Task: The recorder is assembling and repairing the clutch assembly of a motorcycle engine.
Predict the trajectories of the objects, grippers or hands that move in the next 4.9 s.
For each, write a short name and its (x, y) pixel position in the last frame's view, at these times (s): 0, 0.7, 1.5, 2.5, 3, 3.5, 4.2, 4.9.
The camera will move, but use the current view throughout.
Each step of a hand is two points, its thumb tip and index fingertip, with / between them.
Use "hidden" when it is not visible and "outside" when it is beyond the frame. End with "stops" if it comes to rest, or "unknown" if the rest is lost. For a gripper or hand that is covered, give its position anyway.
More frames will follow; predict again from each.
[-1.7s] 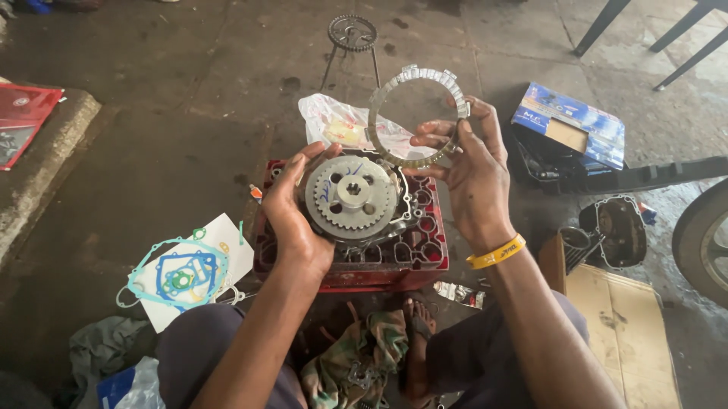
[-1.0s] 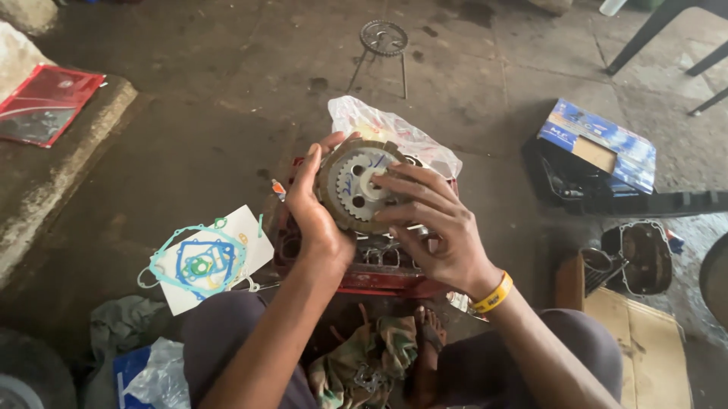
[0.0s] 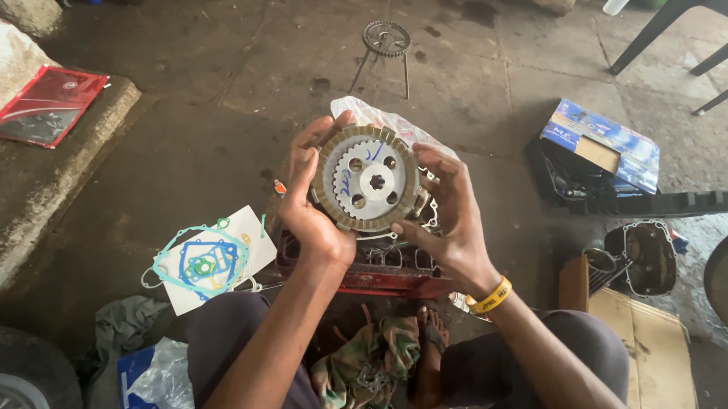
toothed clutch hub with stacked plates: (371, 181) (372, 181) (372, 182) (340, 197) (367, 182) (366, 182) (361, 183) (354, 183)
clutch friction plate ring: (367, 178) (370, 181) (371, 184) (339, 198) (366, 184) (364, 186) (359, 186) (353, 186)
left hand: (310, 153)/(326, 121) (306, 153)/(326, 122) (320, 153)/(328, 127) (310, 165)/(347, 152) (317, 173)/(340, 158) (314, 181)/(335, 160) (309, 181)/(332, 163) (303, 184)/(326, 161)
right hand: (390, 231)/(421, 154) (409, 200)/(417, 161) (413, 194)/(415, 155) (366, 262)/(410, 178) (395, 233)/(423, 196) (402, 227)/(415, 217) (396, 228)/(410, 215) (401, 227)/(407, 211)

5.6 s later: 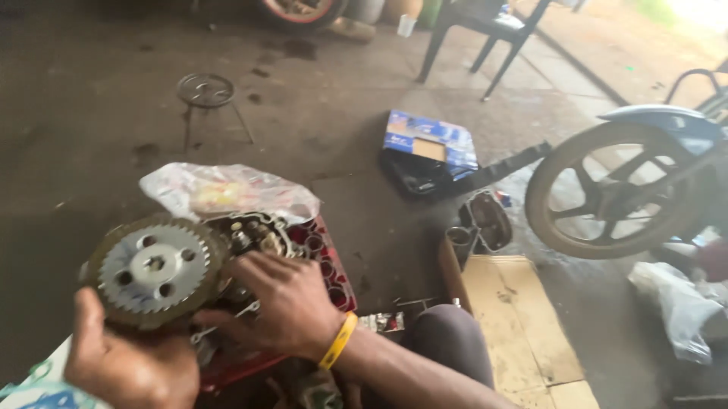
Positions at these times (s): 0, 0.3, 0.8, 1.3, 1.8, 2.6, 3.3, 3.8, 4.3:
toothed clutch hub with stacked plates: (154, 268) (160, 260) (161, 257) (155, 266) (161, 262) (159, 260) (157, 256) (54, 269) (28, 286)
clutch friction plate ring: (154, 272) (159, 264) (160, 260) (155, 268) (160, 266) (158, 263) (156, 259) (54, 272) (26, 290)
left hand: (76, 294)/(115, 247) (88, 289)/(123, 243) (88, 285)/(120, 246) (82, 289)/(113, 250) (85, 288)/(117, 251) (84, 287)/(116, 250) (79, 282)/(114, 243) outside/(4, 265) outside
right hand: (204, 317)/(227, 275) (210, 303)/(230, 268) (219, 289)/(225, 267) (213, 297)/(220, 273) (216, 295)/(225, 274) (214, 297)/(226, 272) (220, 294)/(232, 271) outside outside

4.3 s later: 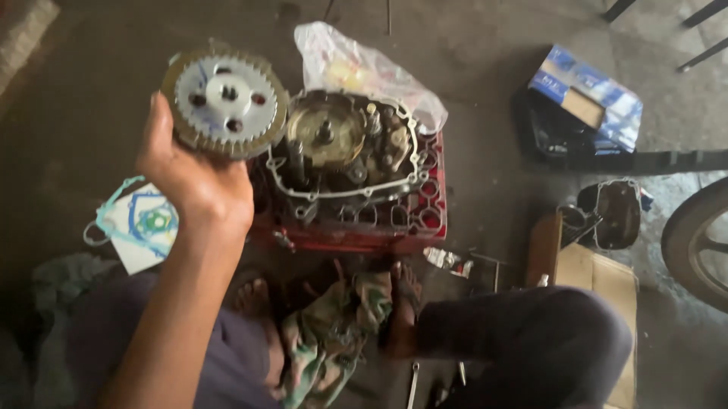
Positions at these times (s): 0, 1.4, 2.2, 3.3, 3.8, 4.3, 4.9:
toothed clutch hub with stacked plates: (227, 100) (276, 107) (321, 143) (324, 147) (317, 148) (316, 156) (315, 155)
clutch friction plate ring: (225, 103) (276, 110) (323, 145) (321, 146) (315, 146) (313, 153) (311, 154)
silver clutch pressure plate: hidden hidden hidden (422, 148) (426, 147) (450, 140) (500, 144)
left hand: (149, 104)/(177, 76) (201, 89)/(213, 69) (261, 134)/(280, 113) (262, 137)/(275, 119) (254, 137)/(272, 119) (252, 139)/(273, 119) (245, 154)/(263, 110)
right hand: outside (352, 236)/(338, 230) outside (499, 116)/(387, 108) (506, 117)/(391, 113) (537, 124)/(423, 104) (573, 151)/(490, 115)

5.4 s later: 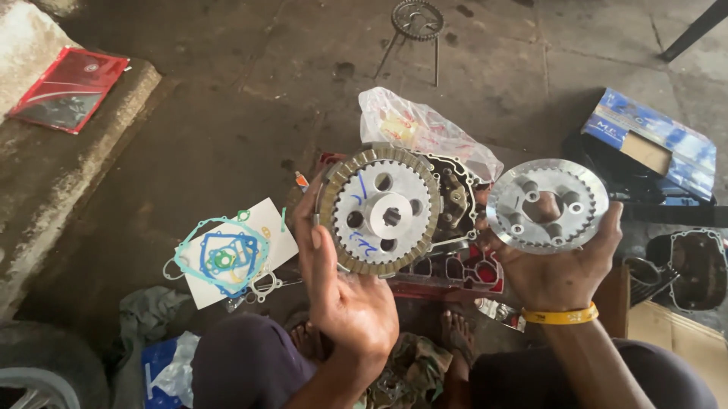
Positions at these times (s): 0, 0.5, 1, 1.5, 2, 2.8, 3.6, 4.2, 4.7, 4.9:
toothed clutch hub with stacked plates: (382, 211) (384, 216) (388, 213) (417, 223) (402, 226) (389, 229) (432, 206) (442, 275) (448, 260) (459, 256)
clutch friction plate ring: (379, 209) (380, 215) (384, 213) (415, 220) hidden hidden hidden hidden hidden hidden
silver clutch pressure plate: (546, 207) (539, 209) (514, 231) (474, 242) (431, 231) (406, 222) (430, 220) (442, 275) (448, 260) (459, 256)
left hand: (312, 229)/(319, 177) (315, 233)/(319, 180) (323, 227)/(327, 177) (382, 247)/(377, 192) (375, 229)/(379, 192) (351, 211)/(373, 187) (356, 196)/(391, 190) (426, 252)/(418, 235) (429, 254)/(419, 235) (437, 254)/(427, 233)
right hand: (624, 204)/(531, 183) (622, 205)/(516, 172) (604, 211)/(485, 184) (504, 201)/(453, 193) (429, 167)/(453, 190) (398, 287)/(382, 179) (465, 232)/(469, 193) (464, 276)/(457, 257) (449, 318)/(463, 263) (481, 301)/(486, 266)

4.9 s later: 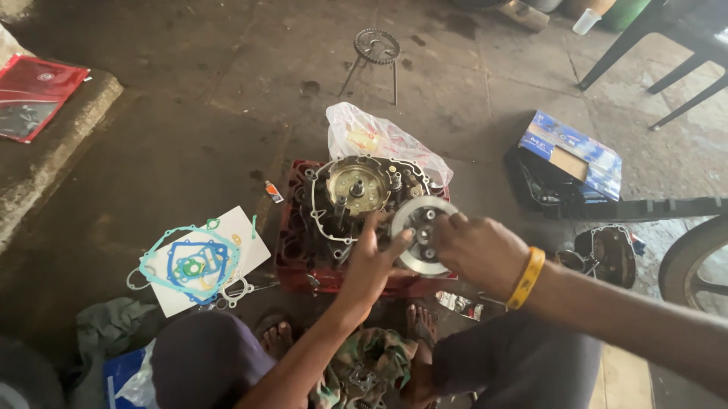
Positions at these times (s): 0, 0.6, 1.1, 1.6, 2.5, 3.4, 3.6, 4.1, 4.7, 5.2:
toothed clutch hub with stacked plates: (427, 235) (413, 177) (377, 173) (377, 180) (375, 185) (370, 182) (372, 182) (371, 185) (365, 178) (368, 178)
silver clutch pressure plate: (427, 235) (413, 177) (377, 173) (377, 180) (375, 185) (370, 182) (372, 182) (371, 185) (365, 177) (368, 177)
left hand: (408, 233)/(399, 220) (402, 190)/(393, 177) (358, 157)/(361, 159) (354, 173)/(358, 170) (352, 173)/(355, 176) (350, 169)/(354, 171) (348, 173)/(352, 176) (349, 175)/(352, 174) (337, 169)/(345, 166) (357, 184)/(359, 152)
right hand: (446, 272)/(449, 242) (440, 189)/(437, 183) (395, 170)/(395, 172) (395, 171)/(388, 167) (390, 172)/(384, 169) (390, 176)/(387, 177) (385, 169)/(384, 165) (383, 176)/(382, 174) (391, 175)/(380, 172) (386, 174)/(380, 164)

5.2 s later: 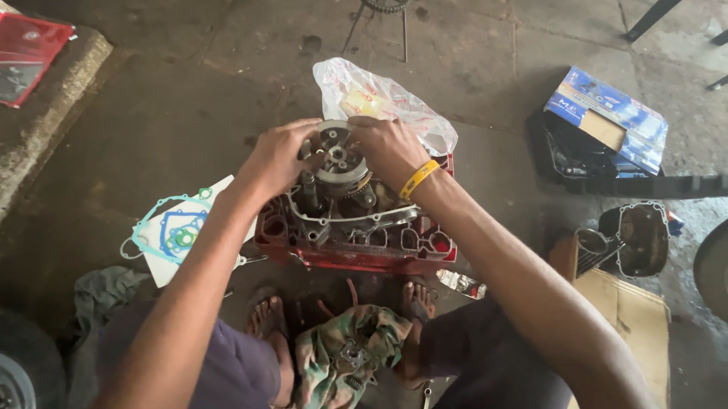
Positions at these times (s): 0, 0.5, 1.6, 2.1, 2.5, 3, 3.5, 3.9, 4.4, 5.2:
left hand: (325, 159)/(329, 122) (309, 195)/(306, 126) (312, 192)/(309, 134) (317, 188)/(308, 133) (314, 190)/(309, 134) (315, 190)/(309, 132) (315, 188)/(308, 134) (315, 189)/(311, 136) (314, 190)/(307, 137) (352, 203)/(310, 135)
right hand: (358, 148)/(351, 137) (352, 151)/(349, 137) (349, 158)/(357, 148) (353, 158)/(359, 150) (348, 158)/(358, 153) (350, 155)/(354, 151) (345, 163)/(357, 159) (345, 162)/(359, 160) (335, 169)/(354, 164) (354, 186)/(351, 155)

